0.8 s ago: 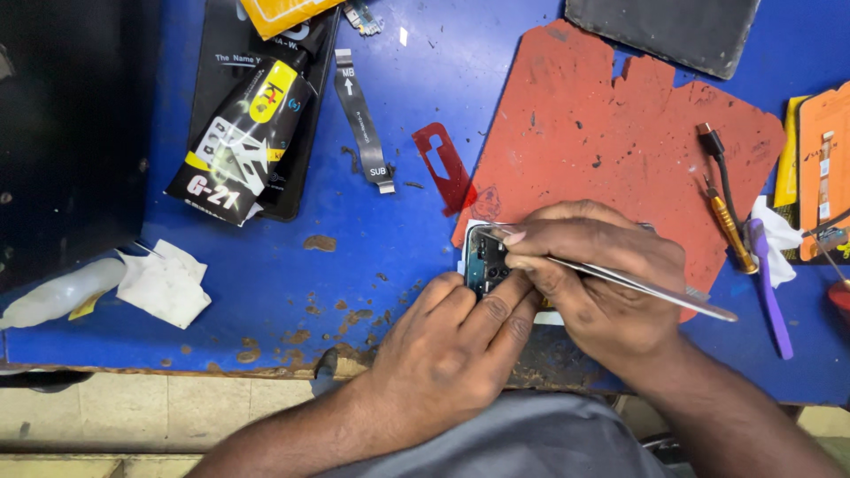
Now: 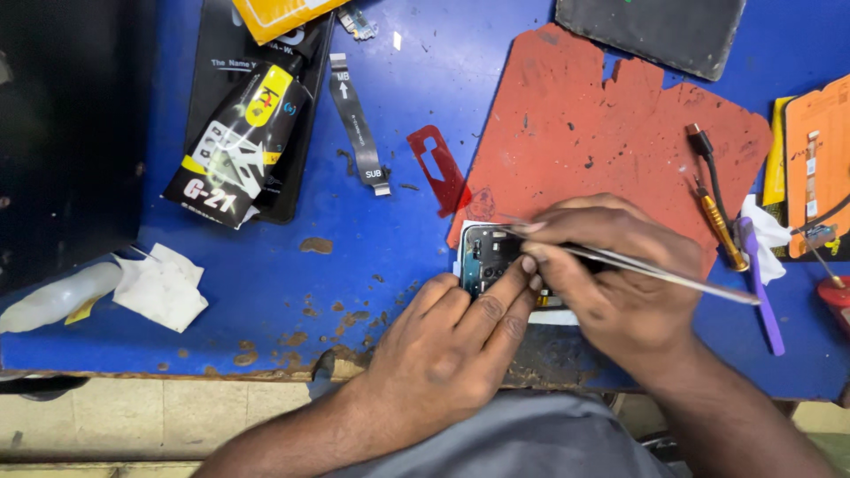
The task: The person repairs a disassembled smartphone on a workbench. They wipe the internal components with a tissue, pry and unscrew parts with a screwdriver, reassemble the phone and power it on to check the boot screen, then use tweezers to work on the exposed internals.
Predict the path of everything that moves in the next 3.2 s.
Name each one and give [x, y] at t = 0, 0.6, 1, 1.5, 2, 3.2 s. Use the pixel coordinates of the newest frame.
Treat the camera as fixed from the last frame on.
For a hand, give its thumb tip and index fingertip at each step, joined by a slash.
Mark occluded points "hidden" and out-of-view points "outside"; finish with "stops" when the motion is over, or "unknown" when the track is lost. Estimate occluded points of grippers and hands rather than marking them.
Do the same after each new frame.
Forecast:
long metal tweezers: [627, 263] [704, 257] [702, 275] [775, 291] [758, 277] [773, 295]
right hand: [536, 247]/[547, 230] [610, 241]/[627, 230] [610, 246]/[628, 237] [679, 250]/[702, 252] [664, 250]/[683, 243] [676, 250]/[703, 247]

